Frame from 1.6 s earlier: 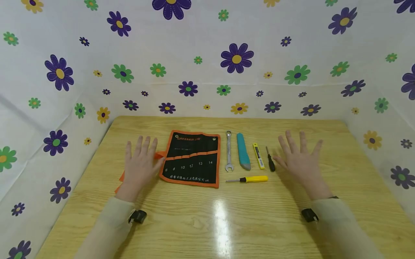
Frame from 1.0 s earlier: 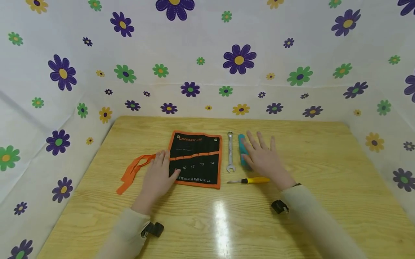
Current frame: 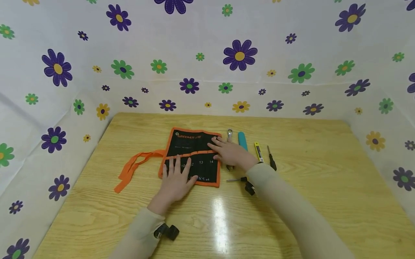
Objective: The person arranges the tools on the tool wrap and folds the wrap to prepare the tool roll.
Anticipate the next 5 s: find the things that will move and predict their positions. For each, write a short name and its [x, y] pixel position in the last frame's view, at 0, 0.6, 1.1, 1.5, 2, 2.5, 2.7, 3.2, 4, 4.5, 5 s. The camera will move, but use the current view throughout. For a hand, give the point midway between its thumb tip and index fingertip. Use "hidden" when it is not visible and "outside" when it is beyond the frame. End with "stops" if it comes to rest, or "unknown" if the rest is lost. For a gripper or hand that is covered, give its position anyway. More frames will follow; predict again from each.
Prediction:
right hand: [211, 150] [211, 153] [210, 160] [211, 165] [209, 174] [204, 180] [202, 183] [201, 185] [198, 188] [199, 184] [214, 172]

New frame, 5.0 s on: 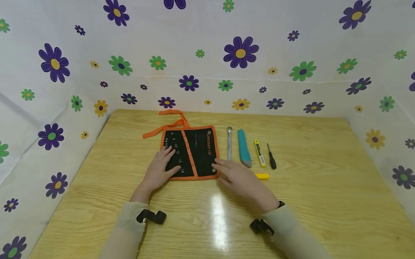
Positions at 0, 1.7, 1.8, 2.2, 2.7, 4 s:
teal utility knife: [244, 148] [250, 146] [251, 147] [251, 149] [237, 156] [221, 168]
right hand: [216, 170] [251, 152] [254, 151] [262, 148] [253, 152] [237, 158]

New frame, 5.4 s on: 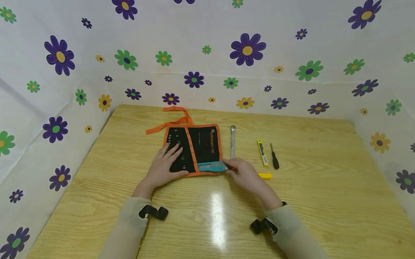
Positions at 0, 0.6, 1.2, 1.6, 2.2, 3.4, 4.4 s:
right hand: [225, 164] [219, 164] [213, 164] [210, 165] [211, 166] [230, 125] [231, 125]

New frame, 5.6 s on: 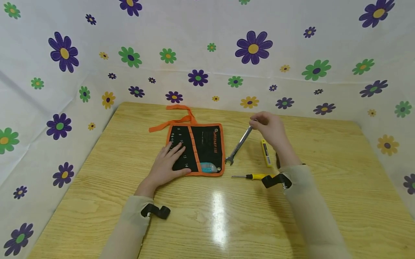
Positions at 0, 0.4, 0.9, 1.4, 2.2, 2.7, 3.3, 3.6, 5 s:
silver combination wrench: [240, 145] [244, 144] [236, 146] [228, 148] [224, 147] [220, 148] [217, 153] [215, 153] [204, 156]
right hand: [250, 120] [256, 124] [256, 130] [248, 134] [244, 134] [240, 135] [239, 144] [237, 148] [217, 153]

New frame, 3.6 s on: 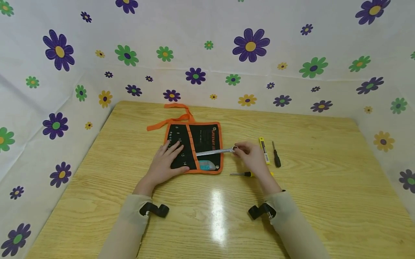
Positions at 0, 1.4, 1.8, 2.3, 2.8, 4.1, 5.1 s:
silver combination wrench: [213, 152] [202, 154] stops
right hand: [235, 146] [215, 152] [214, 152] [214, 154] [214, 154] [243, 168] [253, 171]

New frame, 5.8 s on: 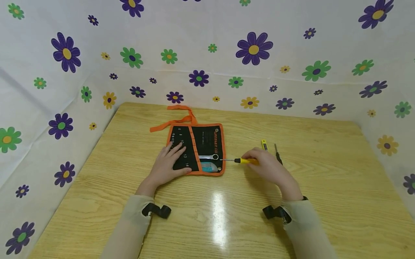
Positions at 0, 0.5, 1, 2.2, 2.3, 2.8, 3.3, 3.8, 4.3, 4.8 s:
yellow-handled screwdriver: [244, 161] [232, 151] [222, 146] [204, 148] [204, 148] [200, 148] stops
right hand: [245, 161] [232, 151] [222, 147] [206, 148] [206, 147] [202, 148] [203, 147] [215, 146] [212, 147] [208, 147]

